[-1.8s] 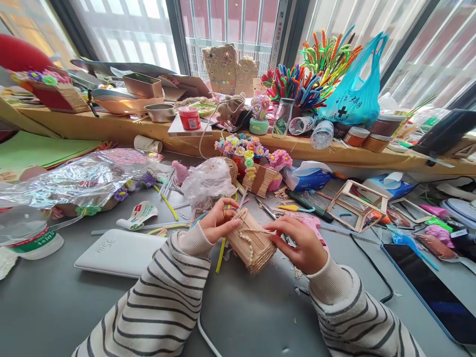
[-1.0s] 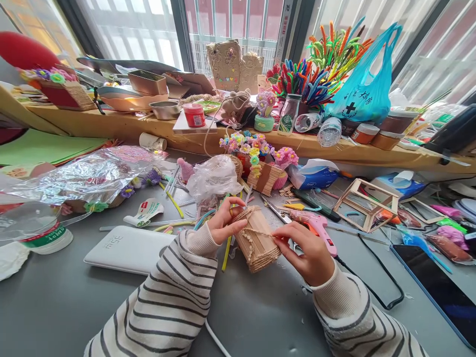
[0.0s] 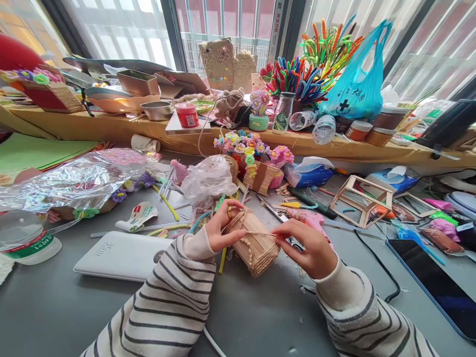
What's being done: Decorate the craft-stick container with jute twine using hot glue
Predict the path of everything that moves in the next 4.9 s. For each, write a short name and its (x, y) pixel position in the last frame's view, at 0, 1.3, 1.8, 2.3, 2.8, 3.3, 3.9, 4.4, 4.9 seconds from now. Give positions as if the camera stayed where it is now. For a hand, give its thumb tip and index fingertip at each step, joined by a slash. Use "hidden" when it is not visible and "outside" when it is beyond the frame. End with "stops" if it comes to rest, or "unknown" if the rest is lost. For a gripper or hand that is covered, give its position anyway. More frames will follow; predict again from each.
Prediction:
right hand: (279, 239)/(271, 235) (279, 244)/(274, 243) (285, 243)/(279, 243) (284, 244)/(279, 247) (282, 240)/(277, 239) (283, 237)/(274, 237) stops

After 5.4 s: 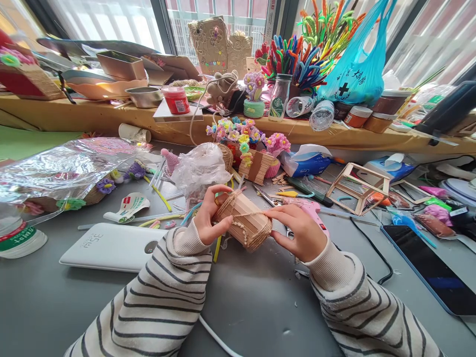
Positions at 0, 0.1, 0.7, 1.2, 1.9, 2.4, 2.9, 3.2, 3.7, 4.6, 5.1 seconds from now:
wooden craft-stick container: (245, 221) (245, 221) (245, 223) (245, 222) (245, 222) (246, 225) (249, 233) (252, 243) stops
piece of jute twine: (249, 213) (249, 213) (250, 215) (249, 215) (250, 214) (252, 215) (256, 222) (258, 228) stops
left hand: (235, 218)/(231, 192) (235, 218)/(232, 192) (237, 218)/(232, 194) (236, 218)/(231, 194) (236, 216)/(231, 194) (235, 215)/(230, 192) (244, 218)/(236, 196) (247, 222)/(241, 200) stops
right hand: (272, 229)/(263, 214) (270, 232)/(262, 215) (266, 238)/(261, 216) (266, 239)/(261, 217) (266, 239)/(261, 215) (278, 225)/(268, 216) (281, 234)/(267, 228) (275, 235)/(269, 234) (274, 232)/(272, 231) (272, 231)/(269, 231) (354, 245)/(349, 245)

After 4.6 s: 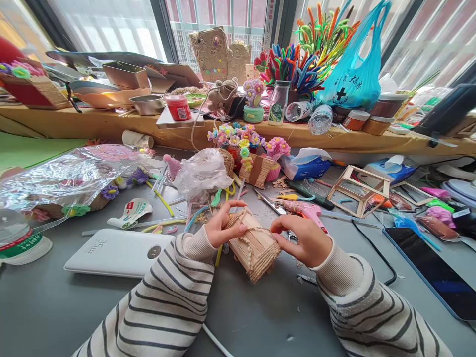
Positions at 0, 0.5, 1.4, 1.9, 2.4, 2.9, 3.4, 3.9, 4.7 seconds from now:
right hand: (274, 235)/(271, 235) (356, 248)/(351, 248) (443, 259)/(419, 256) (433, 257)/(413, 256) (434, 257)/(409, 257) (430, 243)/(397, 254) (310, 235)/(305, 238) (270, 231)/(266, 232) (271, 229)/(269, 231)

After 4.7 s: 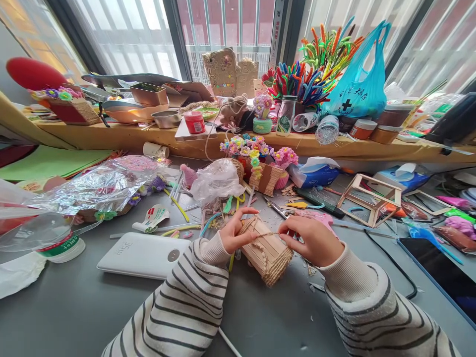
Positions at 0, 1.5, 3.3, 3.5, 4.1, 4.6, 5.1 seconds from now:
wooden craft-stick container: (266, 252) (268, 248) (258, 232) (260, 236) (267, 241) stops
pink hot glue gun: (320, 218) (320, 218) (320, 218) (321, 221) (319, 218) (324, 206) (314, 210)
piece of jute twine: (270, 234) (272, 234) (259, 218) (264, 218) (273, 225) stops
left hand: (260, 234)/(257, 214) (253, 236)/(252, 207) (248, 219)/(241, 201) (253, 222)/(244, 203) (262, 231)/(252, 208) stops
right hand: (283, 236)/(280, 237) (290, 236)/(288, 235) (312, 240)/(303, 238) (316, 226)/(320, 233) (312, 221)/(320, 226) (320, 211)/(331, 220) (312, 220)/(323, 217)

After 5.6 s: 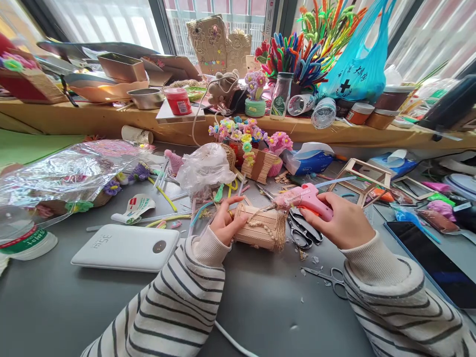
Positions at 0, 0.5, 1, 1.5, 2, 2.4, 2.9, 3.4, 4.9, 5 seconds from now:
wooden craft-stick container: (260, 228) (260, 227) (263, 241) stops
pink hot glue gun: (305, 199) (309, 194) (314, 193) (313, 194) (304, 203) (297, 204) (297, 204) (303, 201) (299, 201) (299, 200)
left hand: (252, 215)/(243, 199) (252, 212)/(245, 199) (245, 214)/(241, 212) (268, 214)/(264, 222) (262, 210)/(263, 211) (261, 212)/(263, 212) stops
right hand: (302, 210)/(313, 205) (307, 204)/(318, 203) (311, 203)/(321, 204) (311, 206)/(320, 203) (302, 214)/(310, 210) (296, 216)/(304, 208) (298, 216)/(307, 203) (303, 213)/(313, 199) stops

